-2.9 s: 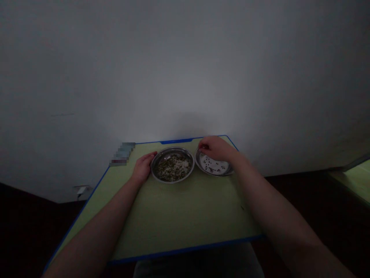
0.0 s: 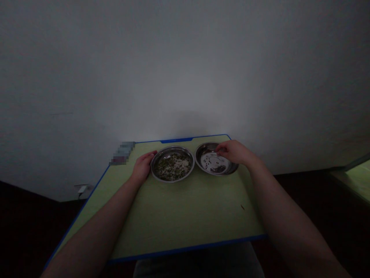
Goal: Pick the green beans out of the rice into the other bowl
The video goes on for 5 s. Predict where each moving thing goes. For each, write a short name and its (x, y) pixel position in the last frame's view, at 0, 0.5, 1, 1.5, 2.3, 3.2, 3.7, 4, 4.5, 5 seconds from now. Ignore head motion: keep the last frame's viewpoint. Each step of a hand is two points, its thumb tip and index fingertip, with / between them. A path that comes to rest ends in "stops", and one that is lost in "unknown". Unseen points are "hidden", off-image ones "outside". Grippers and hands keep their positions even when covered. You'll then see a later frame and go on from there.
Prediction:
small green bean: hidden hidden hidden (167, 160) (212, 152) hidden hidden hidden hidden hidden
right hand: (218, 153)/(216, 152) (179, 154)/(178, 154) (166, 155)/(167, 155) (168, 158)/(168, 156) (212, 152)/(212, 155) (214, 155)/(217, 158) (172, 158)/(171, 158) (167, 157)/(168, 156) stops

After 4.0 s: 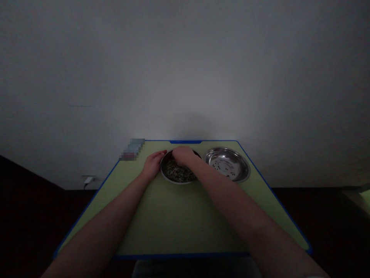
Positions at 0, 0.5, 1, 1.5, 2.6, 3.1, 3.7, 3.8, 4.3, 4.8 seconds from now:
small green bean: hidden hidden hidden (173, 157) (226, 155) hidden hidden hidden hidden hidden
right hand: (176, 158)/(176, 157) (176, 160)/(175, 158) (175, 160)/(176, 157) (177, 159)/(174, 158) (227, 156)/(227, 159) (228, 161)/(226, 161) (189, 159)/(187, 157) (182, 159)/(181, 158) (174, 162)/(173, 160) (175, 161)/(175, 160)

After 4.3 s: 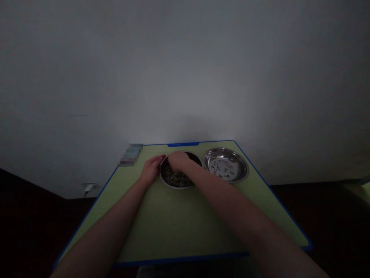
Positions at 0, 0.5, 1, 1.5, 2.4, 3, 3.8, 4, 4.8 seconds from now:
small green bean: hidden hidden hidden (171, 161) (202, 154) (219, 159) hidden hidden hidden
right hand: (173, 166)/(171, 163) (173, 165)/(173, 163) (171, 163)/(172, 162) (177, 163)/(172, 163) (204, 155)/(201, 152) (221, 160)/(219, 158) (199, 157)/(198, 157) (182, 162)/(181, 161) (175, 167)/(175, 165)

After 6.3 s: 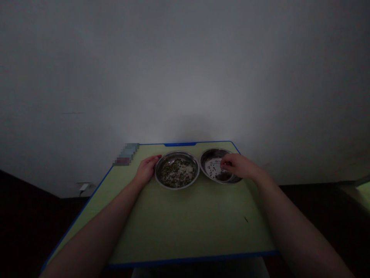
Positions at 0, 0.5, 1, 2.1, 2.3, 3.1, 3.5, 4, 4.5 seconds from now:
small green bean: hidden hidden hidden hidden hidden (171, 157) (180, 156) (221, 160) (220, 164)
right hand: (222, 166)/(223, 168) (198, 159)/(197, 160) (172, 165)/(171, 165) (174, 164)/(173, 164) (173, 166)/(172, 165) (172, 160)/(173, 163) (182, 158)/(182, 160) (223, 161)/(220, 163) (222, 165)/(220, 167)

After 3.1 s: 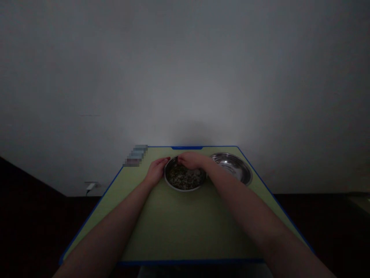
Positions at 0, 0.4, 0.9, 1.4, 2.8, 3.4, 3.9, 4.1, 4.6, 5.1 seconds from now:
small green bean: (179, 160) (189, 158) (228, 164) (227, 168) hidden hidden hidden hidden hidden hidden
small green bean: hidden hidden hidden hidden hidden hidden (177, 162) (187, 158) (225, 162) (228, 165)
right hand: (180, 163)/(180, 165) (190, 160)/(190, 163) (230, 165)/(227, 168) (229, 169)/(227, 171) (183, 166)/(181, 166) (179, 168)/(178, 166) (178, 164)/(180, 164) (187, 159)/(189, 162) (224, 160)/(226, 167) (228, 164)/(228, 169)

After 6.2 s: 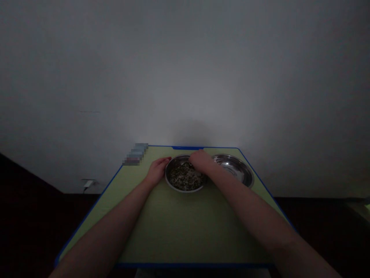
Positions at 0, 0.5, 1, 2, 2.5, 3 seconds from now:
small green bean: hidden hidden hidden (193, 162) (224, 166) (227, 171)
right hand: (194, 163)/(193, 163) (192, 163)/(192, 164) (192, 165)/(190, 165) (195, 163)/(195, 163) (226, 168)/(223, 168) (228, 171)/(227, 171)

